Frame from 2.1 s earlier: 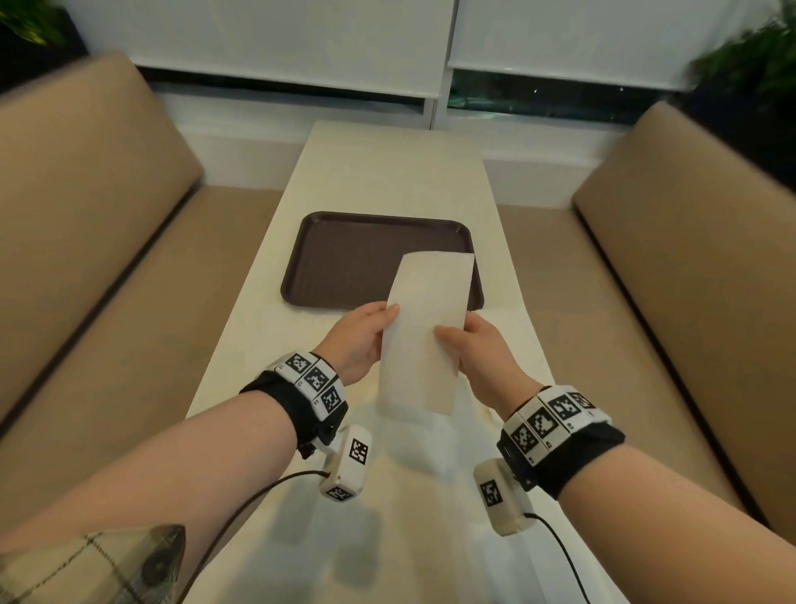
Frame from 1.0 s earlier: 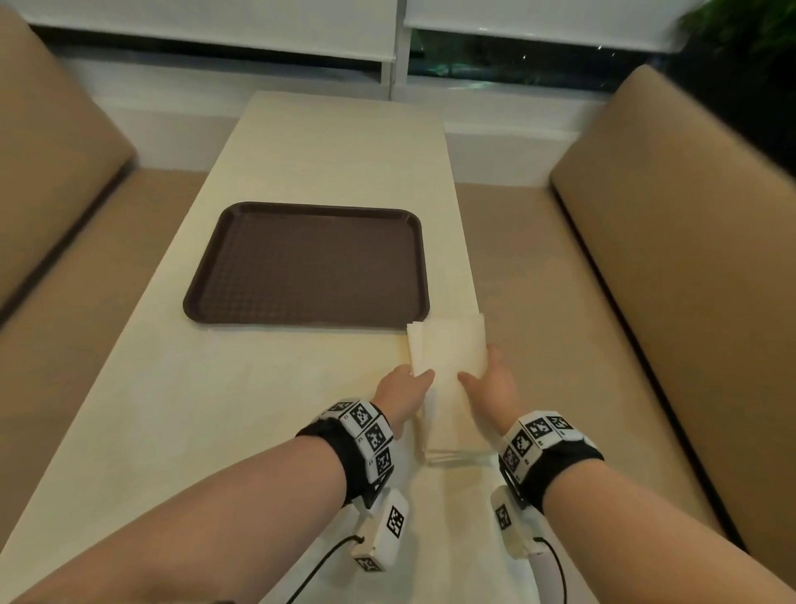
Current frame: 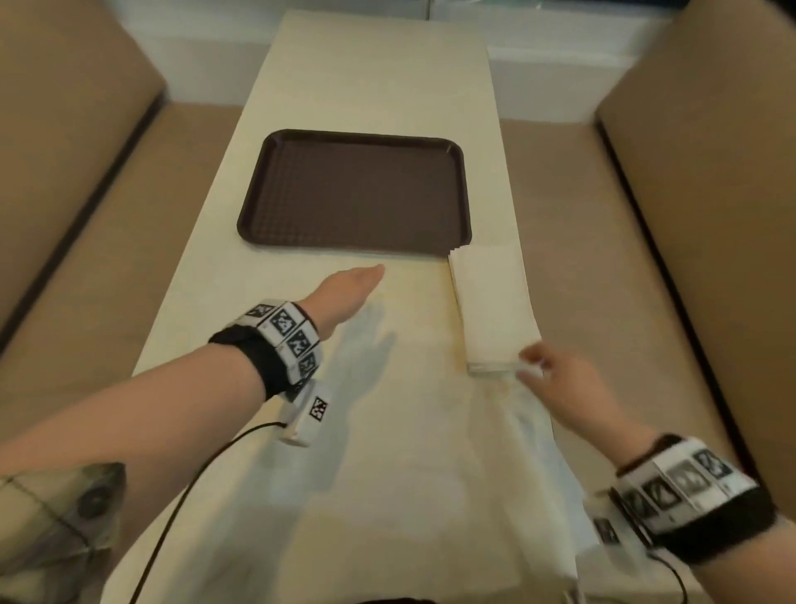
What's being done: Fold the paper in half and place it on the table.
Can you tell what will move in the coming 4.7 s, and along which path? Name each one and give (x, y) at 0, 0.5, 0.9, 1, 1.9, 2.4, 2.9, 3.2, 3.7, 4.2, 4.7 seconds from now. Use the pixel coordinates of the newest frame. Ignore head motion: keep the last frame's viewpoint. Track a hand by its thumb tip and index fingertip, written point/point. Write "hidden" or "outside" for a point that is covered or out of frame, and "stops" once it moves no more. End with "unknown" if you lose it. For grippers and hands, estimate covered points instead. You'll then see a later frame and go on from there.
white paper sheet: hidden (349, 383) (349, 383) (349, 383) (329, 304) (319, 177) (312, 144) (345, 138) (330, 157) (437, 211) (481, 218)
left hand: (381, 265)/(373, 269) (346, 379)/(330, 339) (345, 379)/(338, 353) (344, 364)/(336, 347) (328, 251)/(322, 260) (302, 135)/(298, 144) (317, 82)/(315, 97) (338, 78)/(342, 92) (297, 82)/(309, 96) (368, 194)/(362, 120) (402, 214)/(411, 179)
right hand: (519, 371)/(519, 353) (399, 428)/(419, 414) (367, 392)/(388, 365) (366, 391)/(385, 363) (393, 386)/(399, 359) (380, 330)/(388, 295) (377, 221)/(435, 202) (402, 194)/(397, 197) (378, 200)/(356, 207) (525, 183)/(562, 159) (567, 233)/(586, 211)

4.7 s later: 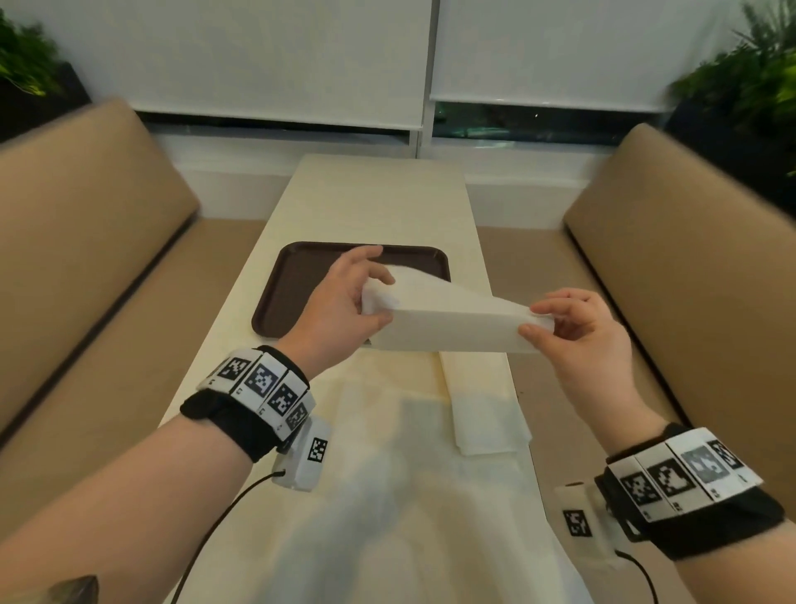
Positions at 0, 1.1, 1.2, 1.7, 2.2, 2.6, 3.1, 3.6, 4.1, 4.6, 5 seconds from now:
white paper sheet: (450, 316) (474, 359) (482, 363) (483, 387) (477, 382) stops
white paper sheet: hidden hidden hidden hidden hidden (356, 439) (356, 439) (321, 402) (339, 395) (368, 400) (377, 390)
left hand: (391, 314)/(396, 288) (453, 334)/(424, 280) (456, 352)/(436, 302) (464, 370)/(447, 340) (432, 328)/(409, 325) (316, 384)/(309, 369) (286, 467)/(302, 449) (281, 354)/(277, 354) (311, 340)/(307, 344) (383, 329)/(366, 332) (407, 313)/(398, 301)
right hand: (521, 326)/(530, 310) (494, 348)/(481, 346) (500, 349)/(495, 345) (494, 380)/(509, 361) (509, 353)/(524, 354) (402, 475)/(402, 447) (331, 506)/(356, 468) (353, 459)/(345, 425) (375, 354)/(381, 328) (373, 354)/(380, 347) (401, 388)/(399, 389)

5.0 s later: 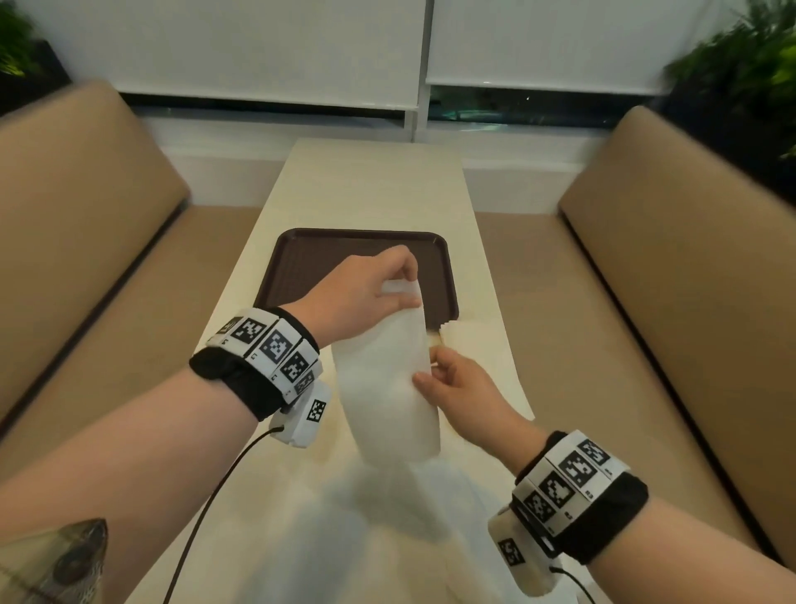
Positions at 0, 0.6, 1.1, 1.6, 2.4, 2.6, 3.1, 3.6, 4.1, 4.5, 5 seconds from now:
white paper sheet: (386, 374) (484, 350) (481, 377) (467, 364) (467, 364) (467, 364) (467, 364) (467, 364) hidden hidden hidden
white paper sheet: hidden hidden hidden hidden (347, 416) (347, 416) (361, 408) (372, 365) (482, 355) (486, 369) (483, 362)
left hand: (417, 297)/(409, 285) (472, 344)/(450, 304) (468, 347)/(444, 332) (397, 334)/(387, 324) (340, 422)/(317, 414) (338, 425)/(330, 422) (330, 417)/(331, 417) (344, 336)/(347, 340) (458, 365)/(465, 355) (466, 366)/(446, 346) (478, 357)/(443, 346)
right hand: (412, 371)/(410, 373) (507, 352)/(513, 347) (504, 375)/(514, 362) (466, 365)/(468, 340) (357, 429)/(372, 430) (359, 428)/(373, 429) (378, 416)/(390, 408) (402, 336)/(376, 345) (497, 346)/(500, 335) (496, 364)/(509, 340) (495, 362)/(512, 342)

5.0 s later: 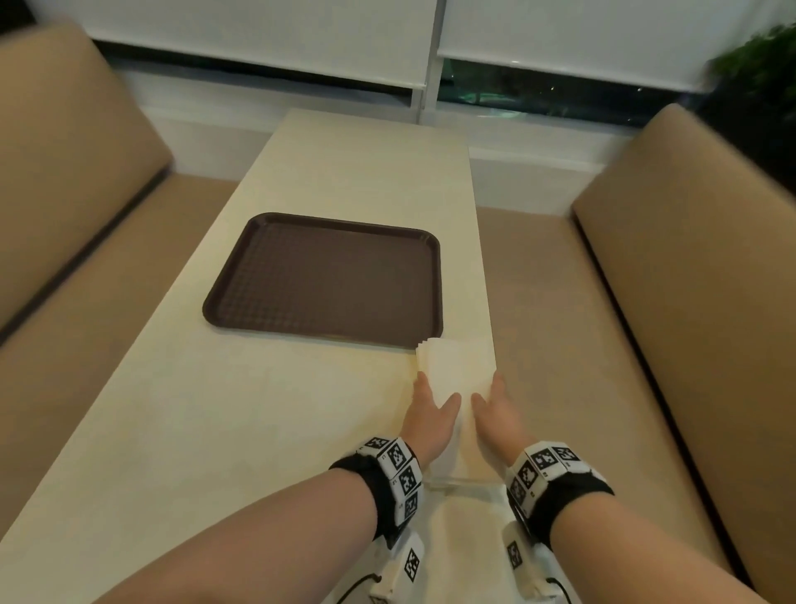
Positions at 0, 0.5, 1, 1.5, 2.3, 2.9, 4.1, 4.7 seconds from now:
white paper sheet: (459, 401) (434, 415) (434, 415) (434, 415) (434, 415) (434, 415) hidden hidden
white paper sheet: hidden hidden (253, 501) (253, 501) (156, 476) (318, 473) (456, 405) (429, 447)
left hand: (455, 391)/(418, 371) (283, 370)/(277, 353) (245, 494)/(253, 468) (296, 451)/(287, 433) (233, 363)/(253, 286) (346, 331)/(339, 338) (446, 363)/(411, 349) (374, 330)/(361, 323)
right hand: (476, 395)/(499, 371) (444, 393)/(449, 360) (318, 521)/(354, 468) (320, 516)/(347, 467) (234, 405)/(280, 320) (367, 383)/(363, 391) (472, 405)/(494, 388) (478, 379)/(490, 350)

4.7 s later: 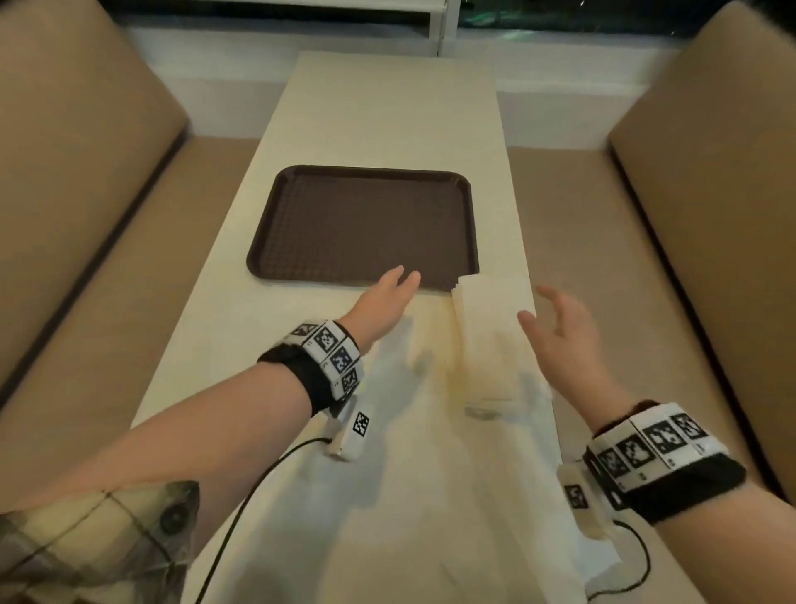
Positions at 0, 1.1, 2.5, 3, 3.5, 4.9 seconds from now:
white paper sheet: hidden (284, 454) (398, 347) (511, 338) (507, 339) (480, 340)
left hand: (417, 269)/(401, 266) (304, 373)/(308, 370) (408, 271)/(368, 204) (480, 312)/(445, 258) (483, 315)/(463, 283) (421, 266)/(403, 269)
right hand: (522, 310)/(533, 283) (362, 381)/(353, 391) (444, 309)/(432, 302) (531, 332)/(541, 307) (527, 339)/(534, 318) (544, 298)/(565, 293)

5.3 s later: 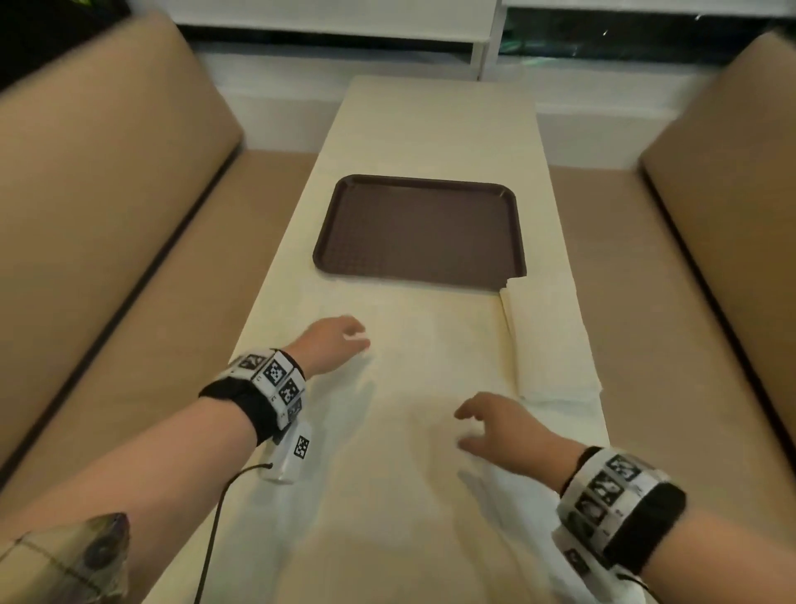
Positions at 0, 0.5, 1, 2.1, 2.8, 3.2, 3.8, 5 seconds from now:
white paper sheet: hidden (391, 433) (420, 387) (515, 344) (557, 331) (548, 339) stops
left hand: (370, 341)/(364, 329) (367, 418)/(384, 390) (383, 342)/(394, 336) (507, 303)/(495, 266) (530, 318)/(497, 273) (530, 317)/(504, 300) (532, 295)/(499, 312) (392, 434)/(399, 406)
right hand: (453, 440)/(453, 408) (411, 441)/(413, 426) (457, 341)/(463, 338) (565, 294)/(552, 301) (585, 341)/(592, 319) (563, 351)/(586, 324) (576, 323)/(582, 327) (498, 457)/(489, 442)

